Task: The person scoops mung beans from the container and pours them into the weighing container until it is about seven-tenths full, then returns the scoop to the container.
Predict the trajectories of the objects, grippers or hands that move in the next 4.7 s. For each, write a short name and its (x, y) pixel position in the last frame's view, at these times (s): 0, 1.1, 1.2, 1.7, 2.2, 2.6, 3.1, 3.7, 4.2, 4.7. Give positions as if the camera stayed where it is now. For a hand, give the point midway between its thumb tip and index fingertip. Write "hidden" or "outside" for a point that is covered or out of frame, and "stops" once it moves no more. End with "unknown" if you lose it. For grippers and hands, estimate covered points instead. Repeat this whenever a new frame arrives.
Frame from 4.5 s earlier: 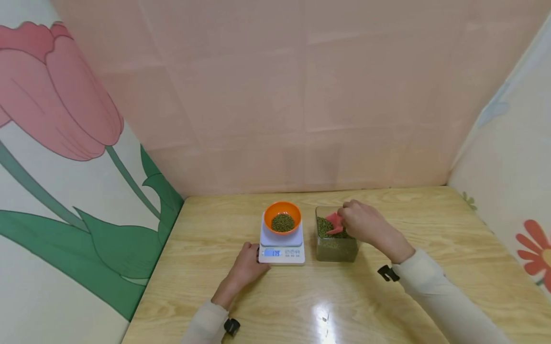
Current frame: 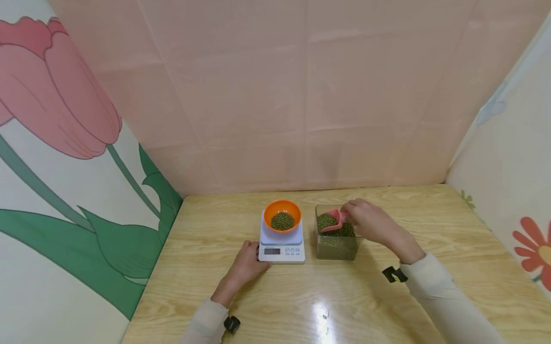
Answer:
pink plastic scoop: (333, 220) (334, 219) (335, 219) (336, 216) (337, 216) (338, 214) (339, 212) (340, 209) (339, 207) (329, 203)
right hand: (357, 218) (358, 216) (358, 216) (359, 215) (361, 214) (363, 212) (364, 211) (366, 209) (364, 207) (354, 204)

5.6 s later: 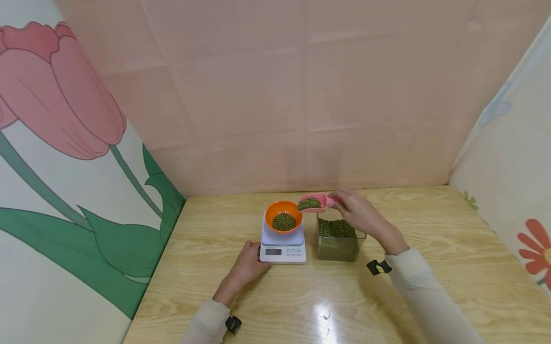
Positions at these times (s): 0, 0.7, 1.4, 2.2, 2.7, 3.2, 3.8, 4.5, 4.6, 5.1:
pink plastic scoop: (315, 203) (311, 202) (309, 202) (307, 204) (305, 205) stops
right hand: (338, 202) (334, 201) (331, 201) (329, 203) (328, 203) (327, 203) (326, 205) stops

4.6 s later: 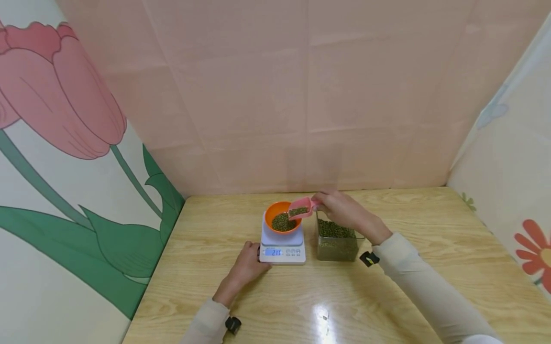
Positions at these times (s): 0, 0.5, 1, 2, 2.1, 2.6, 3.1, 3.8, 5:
pink plastic scoop: (303, 207) (302, 208) (301, 209) (302, 209) (303, 209) (309, 206) (318, 204) (331, 203) (346, 207)
right hand: (323, 207) (323, 208) (322, 208) (324, 208) (324, 208) (332, 206) (341, 204) (353, 202) (368, 204)

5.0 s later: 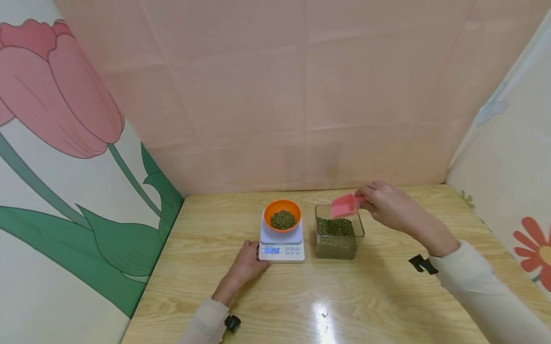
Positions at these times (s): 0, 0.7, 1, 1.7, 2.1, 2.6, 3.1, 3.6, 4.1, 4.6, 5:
pink plastic scoop: (345, 205) (350, 212) (349, 214) (347, 218) (344, 220) (342, 221) (341, 222) stops
right hand: (367, 202) (369, 208) (368, 210) (364, 219) (360, 222) (360, 222) (358, 223) stops

